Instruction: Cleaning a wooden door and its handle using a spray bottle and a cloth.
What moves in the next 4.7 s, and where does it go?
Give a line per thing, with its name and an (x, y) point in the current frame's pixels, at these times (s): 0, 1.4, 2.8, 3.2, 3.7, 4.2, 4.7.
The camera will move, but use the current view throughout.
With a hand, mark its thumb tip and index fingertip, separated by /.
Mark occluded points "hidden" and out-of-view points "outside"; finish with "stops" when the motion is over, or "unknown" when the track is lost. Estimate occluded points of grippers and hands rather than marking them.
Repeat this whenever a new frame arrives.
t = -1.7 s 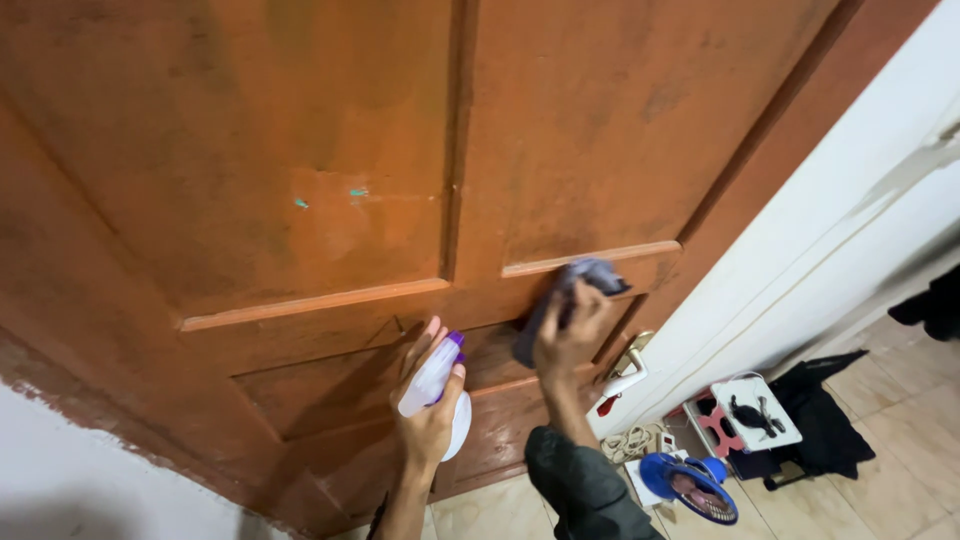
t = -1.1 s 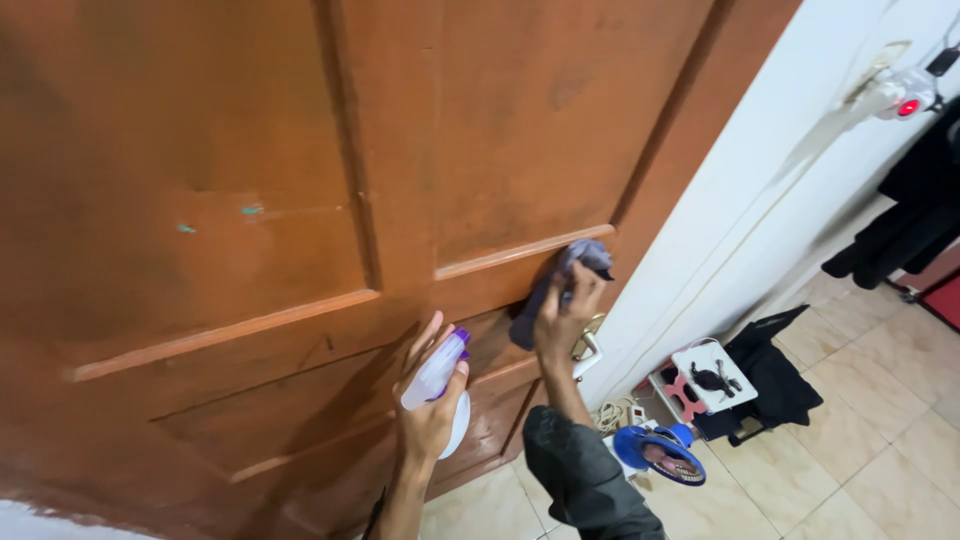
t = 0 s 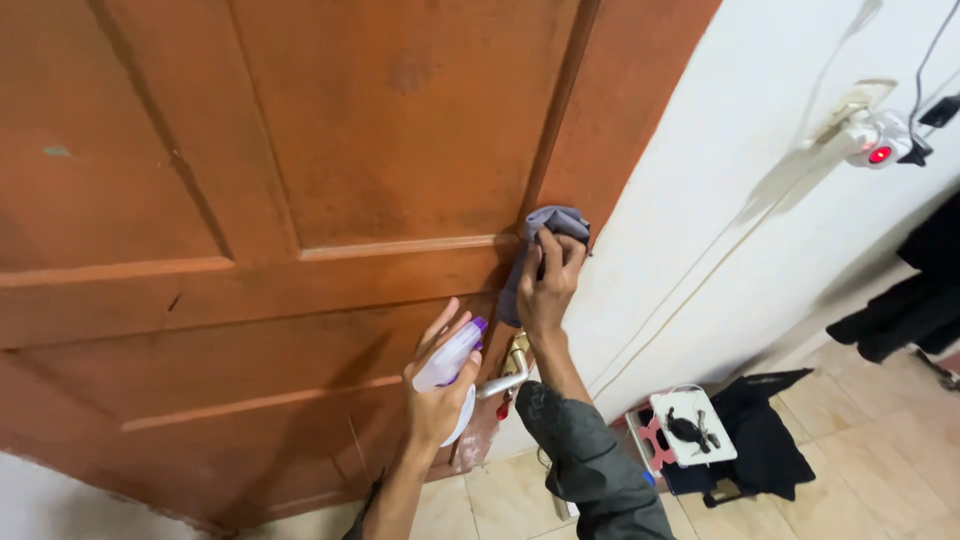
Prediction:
white spray bottle with purple nozzle: (453, 375) (467, 369) (306, 537) outside (328, 539) (340, 533) outside
grey-purple cloth: (545, 249) (534, 264) (385, 495) (385, 495) (385, 495) (393, 485) outside
left hand: (473, 355)/(470, 321) (485, 346)/(476, 314) (323, 503)/(309, 475) outside/(313, 532) (339, 523)/(333, 508) (349, 512)/(344, 501) outside/(373, 524)
right hand: (534, 249)/(542, 233) (531, 264)/(537, 248) (457, 447)/(459, 443) (445, 511)/(443, 508) (400, 511)/(401, 499) (385, 498)/(385, 481) (408, 518)/(406, 503)

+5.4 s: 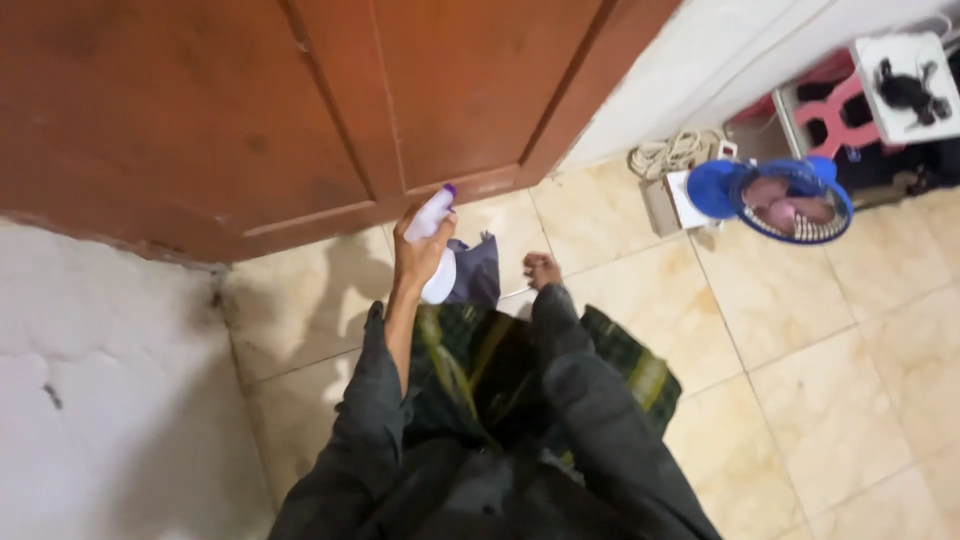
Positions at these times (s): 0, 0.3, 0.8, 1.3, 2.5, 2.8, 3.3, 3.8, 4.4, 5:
white spray bottle with purple nozzle: (432, 239) (439, 247) (429, 260) (504, 279) (595, 78) (599, 113) (592, 161) (624, 35) outside outside
grey-purple cloth: (474, 273) (474, 273) (473, 244) (627, 274) outside hidden hidden outside outside outside
left hand: (451, 215)/(445, 198) (459, 225)/(453, 206) (445, 237)/(436, 225) (508, 219)/(506, 208) (646, 26)/(646, 29) (655, 75)/(652, 55) (648, 116)/(645, 90) outside outside outside
right hand: (535, 257)/(529, 254) (501, 269)/(513, 268) (482, 250)/(475, 248) (555, 241)/(542, 208) (707, 9)/outside (691, 40)/(709, 8) (689, 81)/(707, 53) outside outside outside

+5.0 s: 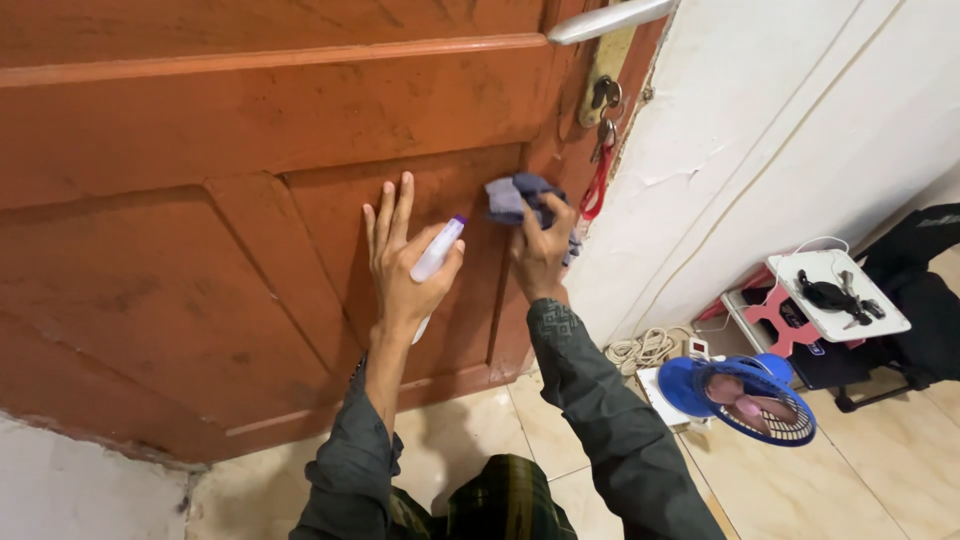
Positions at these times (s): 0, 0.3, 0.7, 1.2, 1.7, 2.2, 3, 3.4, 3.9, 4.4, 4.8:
grey-purple cloth: (526, 202) (528, 190) (531, 170) (588, 176) (594, 169) (593, 176) (570, 213) (572, 204) (528, 174) (523, 184) (520, 204)
right hand: (524, 219)/(520, 197) (523, 212)/(521, 184) (525, 191)/(526, 162) (574, 197)/(592, 170) (578, 193)/(591, 167) (576, 197)/(591, 168) (557, 233)/(565, 215) (558, 229)/(565, 210) (527, 202)/(524, 175) (520, 210)/(521, 175) (520, 231)/(519, 198)

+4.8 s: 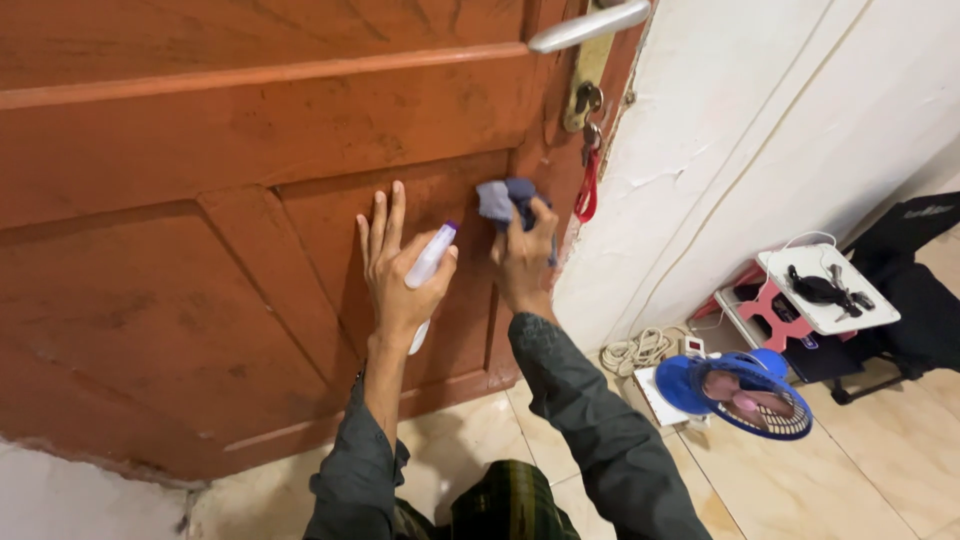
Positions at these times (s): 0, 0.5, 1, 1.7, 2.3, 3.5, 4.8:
white spray bottle with purple nozzle: (426, 273) (427, 273) (448, 304) (458, 320) (463, 326) (456, 333) (487, 326)
grey-purple cloth: (510, 204) (514, 210) (540, 230) (588, 201) (585, 207) (505, 222) (552, 259)
left hand: (448, 251)/(446, 233) (449, 250)/(446, 232) (467, 276)/(462, 257) (482, 294)/(481, 281) (485, 301)/(485, 290) (476, 309)/(473, 294) (504, 303)/(500, 288)
right hand: (511, 230)/(509, 198) (512, 231)/(513, 205) (538, 242)/(538, 218) (573, 220)/(586, 189) (573, 228)/(587, 195) (505, 244)/(506, 216) (546, 269)/(556, 251)

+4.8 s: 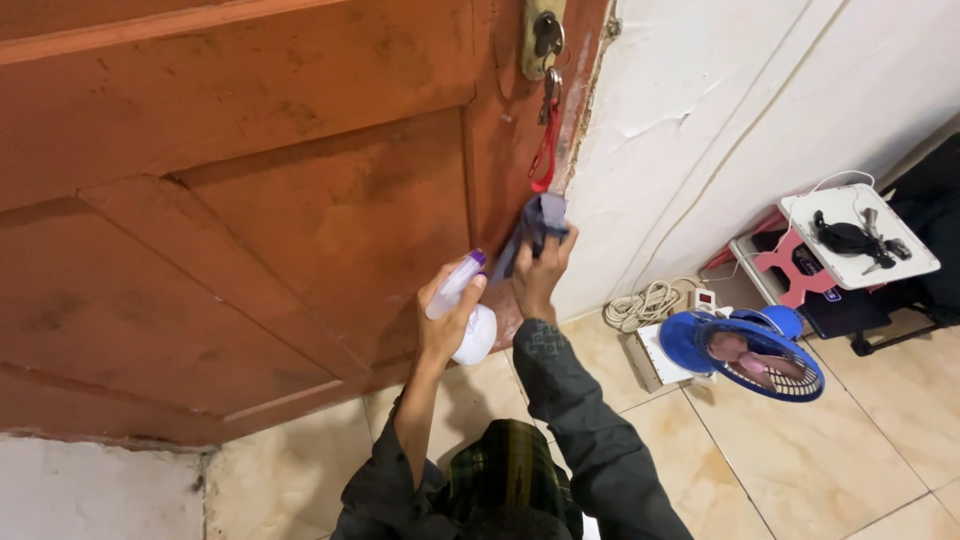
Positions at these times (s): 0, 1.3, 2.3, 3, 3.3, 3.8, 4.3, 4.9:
white spray bottle with purple nozzle: (462, 306) (443, 321) (411, 331) (393, 419) (386, 480) (363, 491) (345, 374) (318, 332)
grey-purple cloth: (537, 226) (502, 215) (478, 242) (459, 335) (446, 382) (422, 392) (460, 224) (466, 139)
left hand: (479, 280)/(477, 263) (461, 293)/(460, 280) (428, 303)/(425, 289) (420, 384)/(416, 366) (416, 440)/(409, 425) (388, 446)/(383, 435) (361, 336)/(359, 323) (331, 295)/(327, 285)
right hand: (531, 237)/(542, 217) (490, 228)/(499, 209) (475, 257)/(484, 232) (480, 332)/(473, 305) (466, 379)/(455, 347) (440, 391)/(432, 357) (447, 219)/(459, 203) (426, 169)/(453, 140)

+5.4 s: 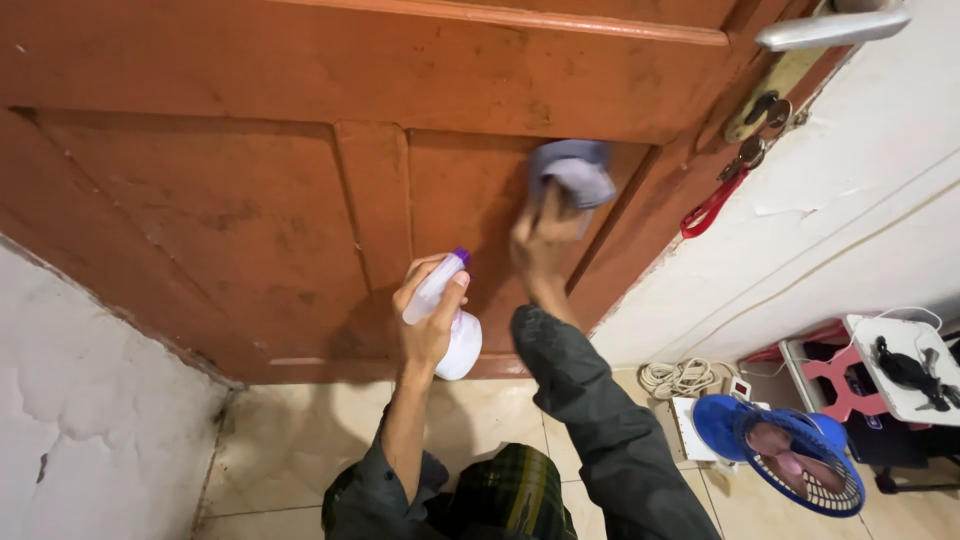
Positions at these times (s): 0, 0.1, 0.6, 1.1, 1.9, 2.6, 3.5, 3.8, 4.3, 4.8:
white spray bottle with purple nozzle: (446, 310) (443, 306) (408, 316) (380, 278) (366, 284) (372, 290) (423, 294) (439, 279) (480, 289) (489, 292)
grey-purple cloth: (571, 175) (544, 181) (514, 182) (480, 175) (434, 179) (433, 150) (507, 217) (530, 228) (542, 233) (558, 244)
left hand: (460, 275)/(460, 264) (459, 272)/(456, 259) (419, 286)/(414, 268) (403, 253)/(383, 228) (383, 249)/(359, 245) (388, 254)/(364, 251) (439, 283)/(410, 259) (460, 281)/(442, 252) (502, 288)/(469, 249) (509, 286)/(495, 254)
right hand: (544, 194)/(564, 170) (524, 207)/(533, 180) (498, 202)/(503, 174) (467, 196)/(465, 166) (422, 195)/(419, 167) (425, 176)/(418, 145) (496, 233)/(495, 206) (529, 238)/(545, 212) (533, 248)/(540, 221) (542, 258)/(549, 232)

